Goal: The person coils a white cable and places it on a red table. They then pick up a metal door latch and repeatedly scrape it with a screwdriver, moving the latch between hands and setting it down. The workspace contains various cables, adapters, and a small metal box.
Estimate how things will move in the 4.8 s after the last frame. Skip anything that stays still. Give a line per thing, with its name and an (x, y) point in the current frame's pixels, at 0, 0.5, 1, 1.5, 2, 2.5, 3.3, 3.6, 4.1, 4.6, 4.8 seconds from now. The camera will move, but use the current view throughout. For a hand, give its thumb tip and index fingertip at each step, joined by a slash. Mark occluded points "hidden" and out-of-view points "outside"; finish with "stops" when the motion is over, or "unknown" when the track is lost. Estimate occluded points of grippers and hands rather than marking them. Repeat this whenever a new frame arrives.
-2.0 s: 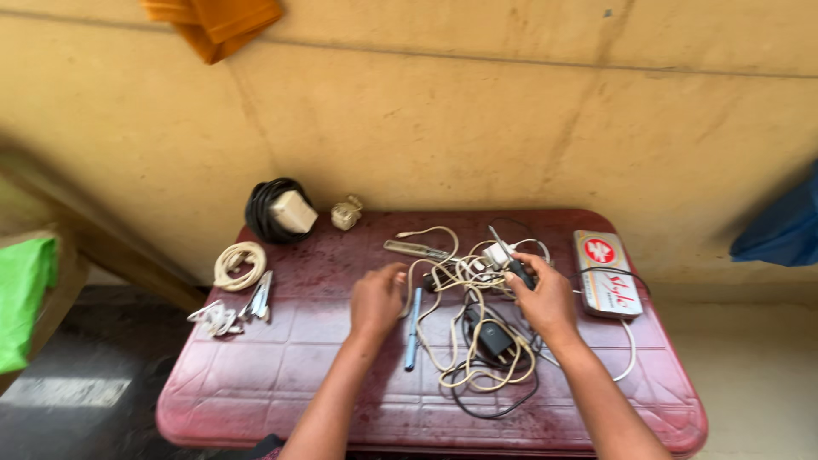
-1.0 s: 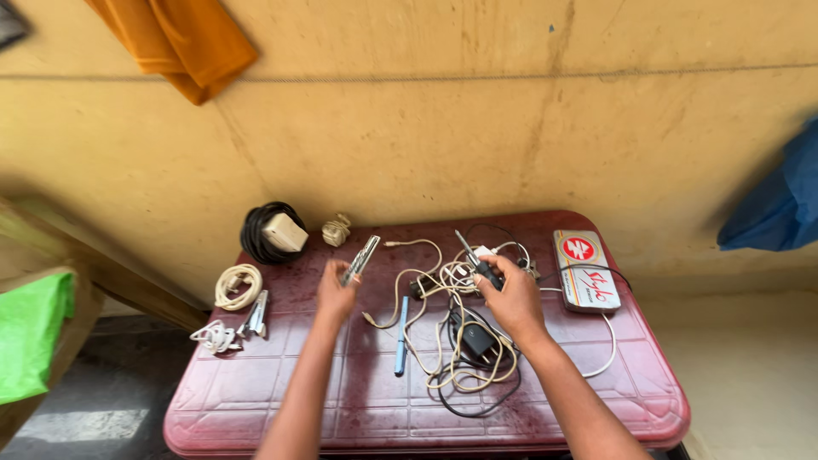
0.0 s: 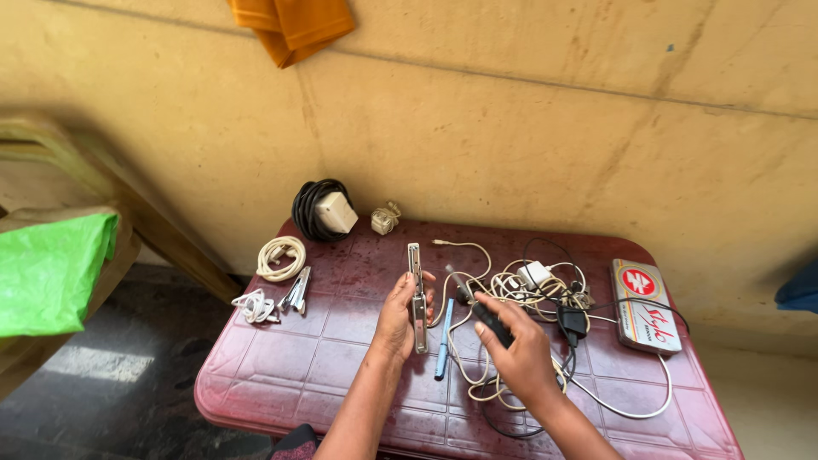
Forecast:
long silver metal latch: (417, 298) (426, 298) (437, 300) (436, 299) (425, 296) (433, 297) (424, 301) (435, 305) (430, 303) (483, 309) (484, 309)
black-handled screwdriver: (481, 309) (464, 322) (467, 323) (460, 323) (455, 321) (458, 323) (468, 313) (478, 309) (475, 317) (519, 292) (515, 297)
left hand: (412, 274)/(430, 278) (421, 277)/(436, 282) (425, 277)/(442, 284) (419, 276)/(438, 286) (411, 272)/(427, 283) (416, 273)/(435, 284) (422, 277)/(432, 291) (434, 283)/(442, 297) (430, 280)/(437, 295) (473, 312)/(474, 323) (474, 312)/(477, 324)
right hand: (478, 326)/(480, 295) (468, 339)/(460, 309) (470, 333)/(466, 309) (459, 337)/(453, 313) (454, 340)/(454, 308) (456, 333)/(448, 333) (465, 331)/(468, 306) (471, 325)/(475, 300) (474, 333)/(474, 308) (498, 307)/(509, 298) (491, 312)/(505, 302)

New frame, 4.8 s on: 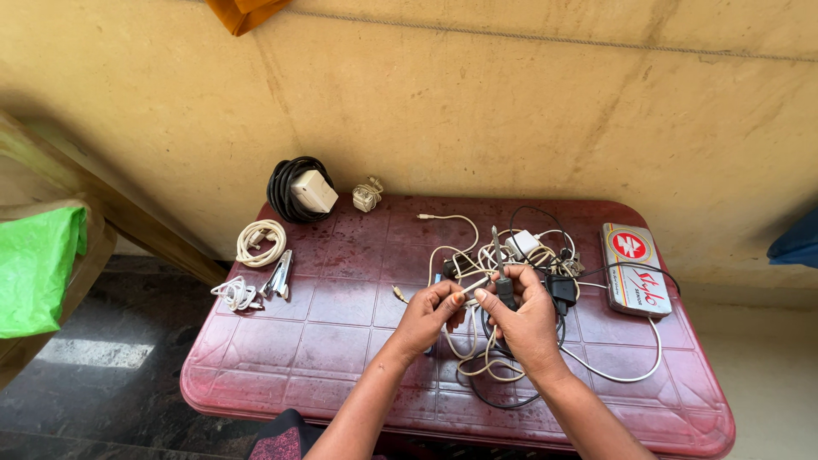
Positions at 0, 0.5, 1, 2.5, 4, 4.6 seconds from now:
long silver metal latch: (470, 290) (401, 290) (384, 274) (408, 279) (383, 236) (406, 244)
black-handled screwdriver: (502, 276) (461, 317) (464, 297) (443, 326) (462, 305) (448, 314)
left hand: (461, 293)/(464, 305) (390, 259)/(404, 269) (366, 248)/(387, 255) (405, 255)/(418, 269) (381, 244)/(395, 238) (406, 250)/(420, 249)
right hand: (478, 293)/(492, 281) (439, 327)/(450, 311) (462, 318)/(462, 288) (449, 330)/(442, 312) (465, 326)/(461, 296) (456, 334)/(445, 307)

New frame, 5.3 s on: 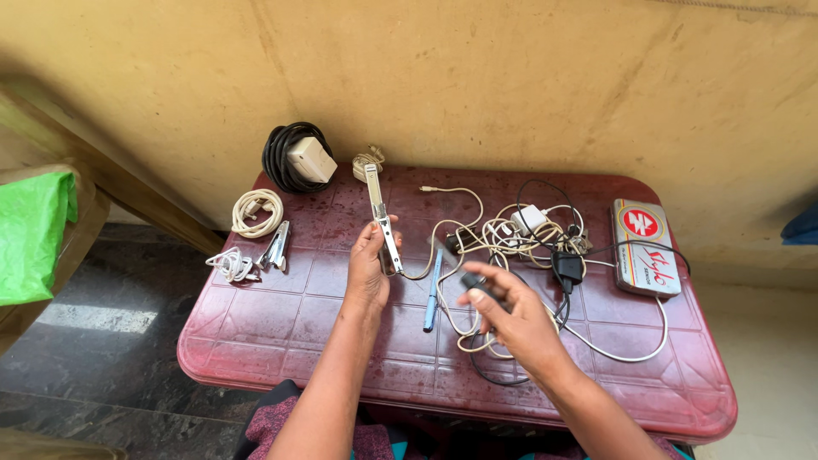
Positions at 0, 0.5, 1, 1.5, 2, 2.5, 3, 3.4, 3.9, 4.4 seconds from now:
long silver metal latch: (381, 217) (420, 228) (428, 234) (418, 232) (433, 246) (439, 253) (439, 252) (446, 274) (441, 271) (425, 249)
black-handled screwdriver: (472, 280) (468, 283) (466, 285) (491, 259) (473, 282) (533, 237) (492, 271) (495, 282) (514, 262) (494, 257)
left hand: (383, 222)/(396, 219) (414, 235)/(430, 234) (424, 241)/(436, 238) (410, 238)/(427, 238) (427, 250)/(439, 251) (429, 255)/(446, 265) (431, 257)/(442, 262) (440, 276)/(449, 282) (440, 275)/(443, 282) (418, 251)/(431, 256)
right hand: (474, 296)/(466, 269) (473, 306)/(466, 270) (467, 303)/(464, 276) (488, 285)/(496, 247) (475, 302)/(471, 273) (532, 251)/(540, 225) (498, 287)/(493, 259) (510, 296)/(494, 273) (523, 267)/(530, 254) (504, 270)/(508, 252)

